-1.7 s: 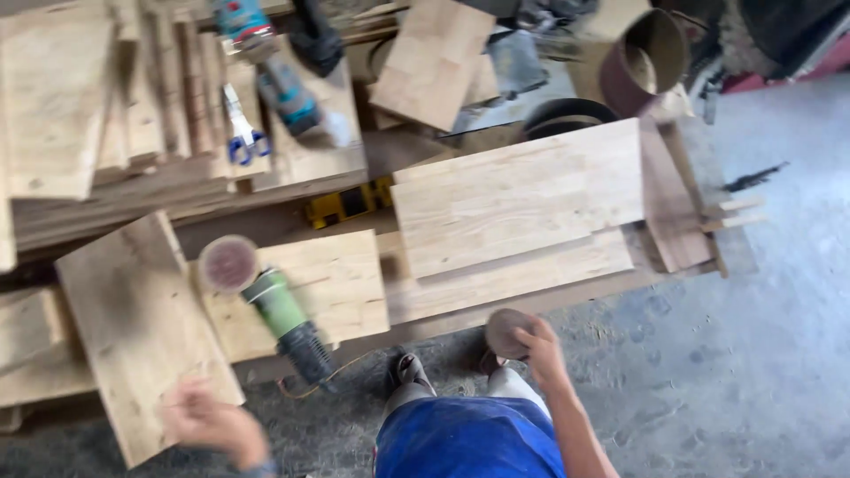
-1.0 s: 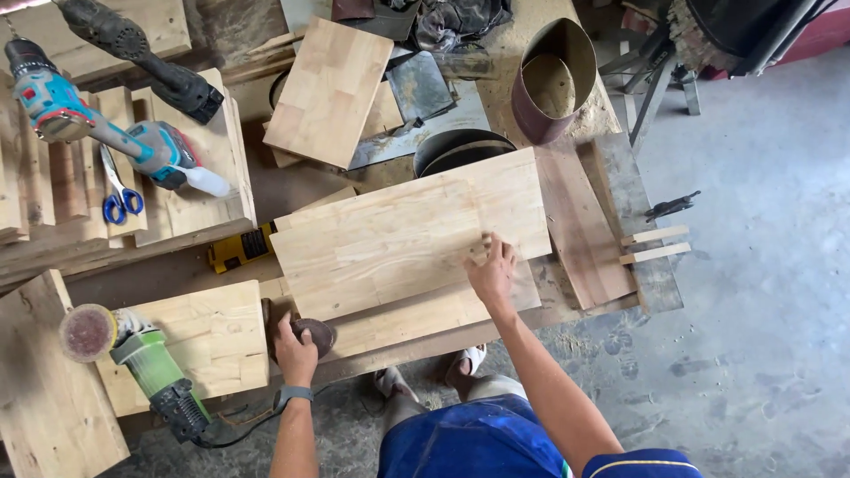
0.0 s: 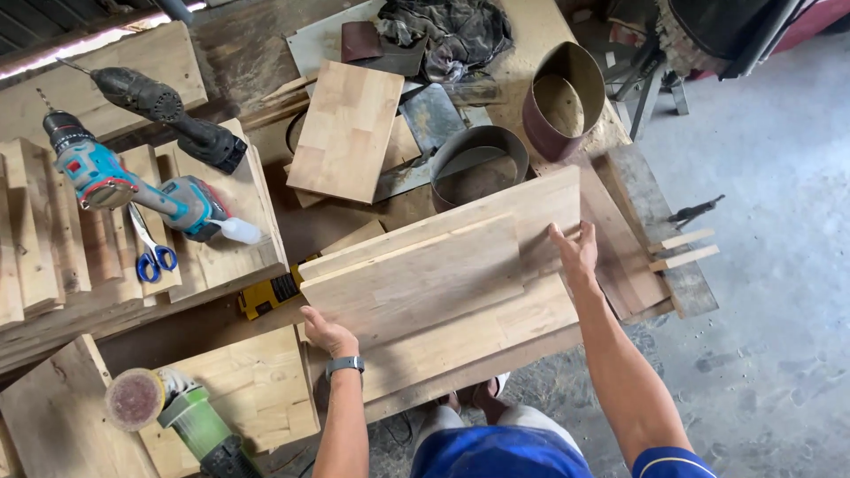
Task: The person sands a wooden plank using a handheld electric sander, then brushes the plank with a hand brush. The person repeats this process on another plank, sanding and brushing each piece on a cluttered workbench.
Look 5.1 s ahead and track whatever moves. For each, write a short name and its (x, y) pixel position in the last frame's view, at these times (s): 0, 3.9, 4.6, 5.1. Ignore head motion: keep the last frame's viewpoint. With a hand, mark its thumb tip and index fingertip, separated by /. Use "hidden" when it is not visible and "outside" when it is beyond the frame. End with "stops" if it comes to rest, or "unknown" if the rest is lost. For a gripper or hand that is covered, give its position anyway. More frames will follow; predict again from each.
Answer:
green electric angle sander: (197, 425) (197, 425) (194, 430) (178, 395)
medium pale wooden plank: (414, 281) (433, 245) stops
long pale wooden boards: (458, 220) outside outside outside
left hand: (304, 310)/(320, 309) outside (241, 448)/(175, 469) (224, 422)/(177, 431)

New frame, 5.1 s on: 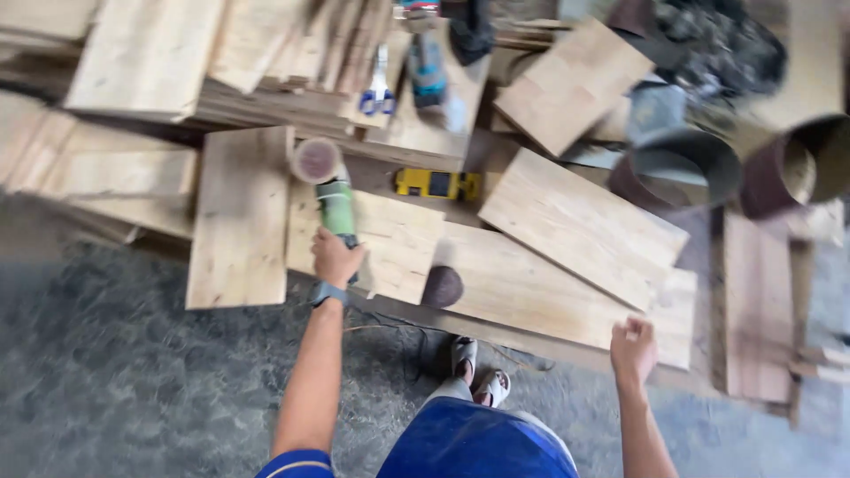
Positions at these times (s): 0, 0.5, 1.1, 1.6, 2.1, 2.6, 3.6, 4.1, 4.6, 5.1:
green electric angle sander: (335, 210) (334, 206) (340, 210) (340, 210) (340, 210) (340, 210) (340, 210) (340, 210) (348, 231) (612, 436)
medium pale wooden plank: (582, 228) (578, 229) (583, 245) (717, 331) (782, 348) (775, 346) outside (829, 371) stops
left hand: (359, 249)/(325, 233) (370, 245)/(321, 222) (491, 227)/(462, 182) (605, 307)/(578, 308) (701, 349)/(680, 328) (701, 340)/(682, 318) (718, 373)/(772, 344) (386, 274)/(334, 272) (377, 277)/(349, 259) outside/(577, 444)
right hand: (618, 326)/(630, 322) (632, 246)/(678, 266) (714, 287)/(696, 295) outside outside outside (808, 407)/outside (610, 391)/(595, 340) (548, 441)/(569, 409) (668, 439)/(625, 398)

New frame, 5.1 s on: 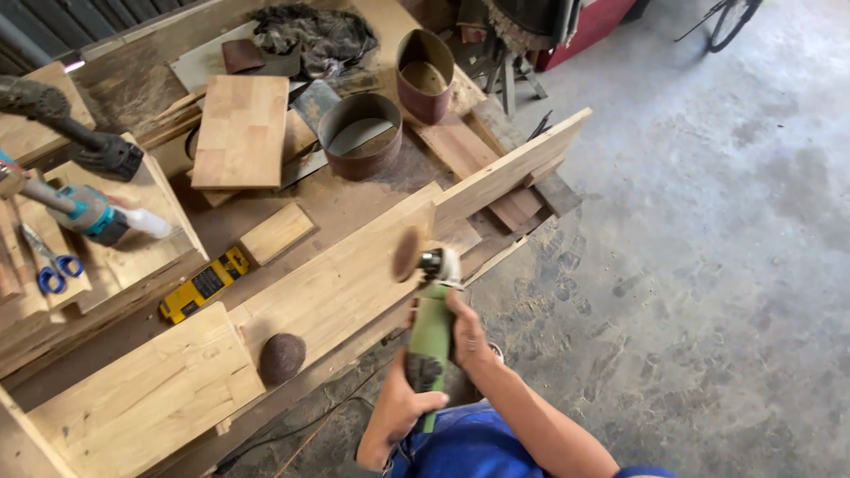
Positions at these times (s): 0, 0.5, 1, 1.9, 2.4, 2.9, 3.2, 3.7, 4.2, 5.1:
green electric angle sander: (430, 325) (606, 268) (575, 220) (501, 216) (500, 207) (521, 205) (498, 208) (545, 185) (596, 154) (626, 151)
left hand: (447, 398)/(428, 354) (551, 324)/(545, 315) (537, 285)/(538, 288) (429, 255)/(415, 228) (443, 229)/(436, 230) (449, 225)/(438, 224) (440, 228)/(439, 231) (449, 227)/(436, 232) stops
right hand: (448, 292)/(417, 294) (637, 247)/(609, 243) (598, 182)/(574, 196) (460, 215)/(490, 176) (461, 213)/(493, 177) (481, 198)/(515, 162) (465, 213)/(492, 173) (510, 184)/(542, 150) (556, 147)/(592, 115) (583, 131)/(627, 105)

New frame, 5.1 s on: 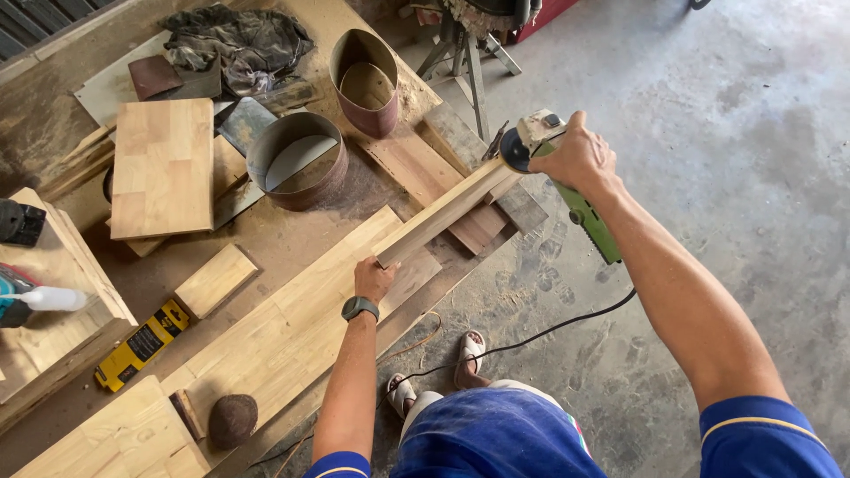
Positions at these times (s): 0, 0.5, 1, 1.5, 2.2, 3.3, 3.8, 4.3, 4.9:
green electric angle sander: (571, 190) (475, 252) (440, 270) (520, 218) (600, 169) (428, 268) (500, 222) (590, 168) (574, 186)
left hand: (396, 266)/(388, 269) (396, 264)/(384, 269) (387, 267)/(385, 268) (392, 266)/(385, 270) (400, 264)/(391, 272) (386, 266)/(386, 269) (396, 265)/(384, 273) (399, 264)/(381, 284) (395, 264)/(387, 271)
right hand: (522, 168)/(570, 133) (427, 248)/(464, 200) (393, 278)/(411, 225) (483, 213)/(517, 167) (557, 136)/(605, 104) (388, 278)/(407, 220) (458, 220)/(492, 177) (548, 150)/(587, 116) (526, 165)/(572, 127)

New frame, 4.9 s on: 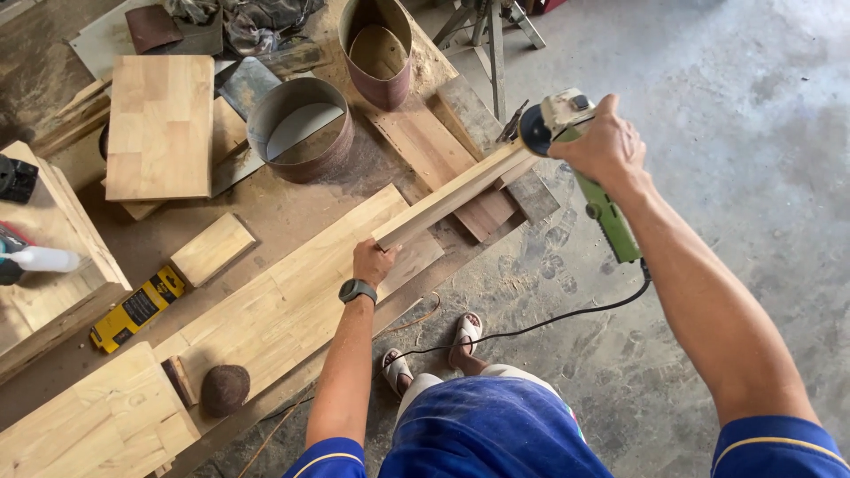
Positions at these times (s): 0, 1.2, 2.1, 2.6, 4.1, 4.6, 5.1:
green electric angle sander: (595, 179) (516, 208) (580, 185) (428, 250) (432, 208) (249, 363) (215, 394)
medium pale wooden plank: (458, 193) (466, 181) (458, 191) (471, 178) (464, 187) stops
left hand: (398, 244)/(389, 251) (396, 246)/(385, 254) (395, 247)/(386, 252) (387, 249)/(387, 251) (437, 348)/(398, 297) (288, 442)/(260, 422) (270, 422)/(255, 402)
right hand: (545, 152)/(600, 113) (469, 205)/(514, 158) (528, 166)/(584, 121) (385, 261)/(405, 199) (404, 159)/(418, 160) (232, 304)/(246, 309) (211, 349)/(214, 350)

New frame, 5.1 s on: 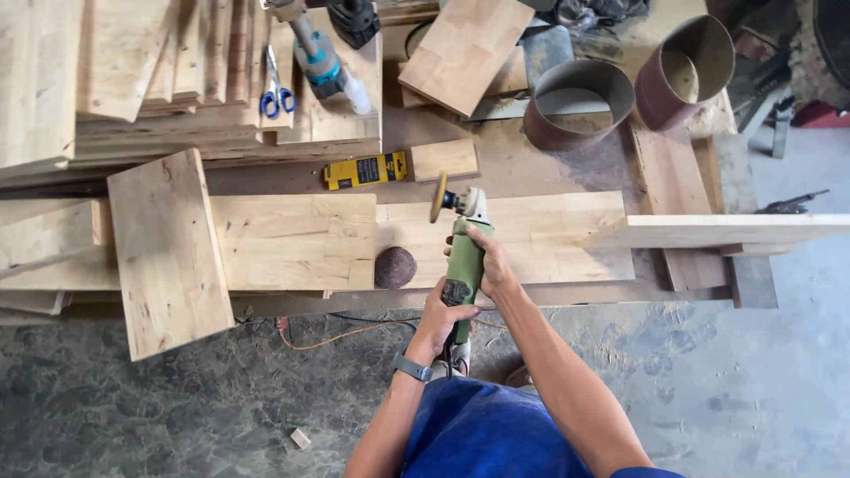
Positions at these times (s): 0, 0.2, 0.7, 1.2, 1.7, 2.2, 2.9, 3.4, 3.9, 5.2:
green electric angle sander: (466, 259) (456, 237) (437, 220) (428, 212) (332, 222) (291, 218) (320, 202) stops
round brown sanding pad: (394, 267) (394, 267) (394, 267) (394, 267) (418, 262) (535, 280) (640, 222) (686, 216) (718, 229) (829, 202)
medium pale wooden plank: (744, 231) (744, 231) (744, 231) (744, 231) (744, 231) (744, 231) (744, 231) (730, 224) (727, 221) (755, 222)
left hand: (481, 309)/(468, 288) (478, 291)/(460, 270) (447, 271)/(417, 245) (439, 273)/(412, 248) (347, 289)/(321, 263) (304, 275)/(269, 262) (568, 259)/(562, 200) (648, 235)/(649, 212) (647, 235)/(644, 216) (639, 231)/(645, 209)
right hand: (467, 226)/(459, 229) (508, 230)/(487, 226) (549, 243)/(537, 247) (430, 282)/(425, 259) (429, 271)/(425, 260) (547, 295)/(542, 272) (666, 240)/(659, 208) (710, 234)/(709, 204) (764, 242)/(763, 208) (839, 224)/(801, 193)

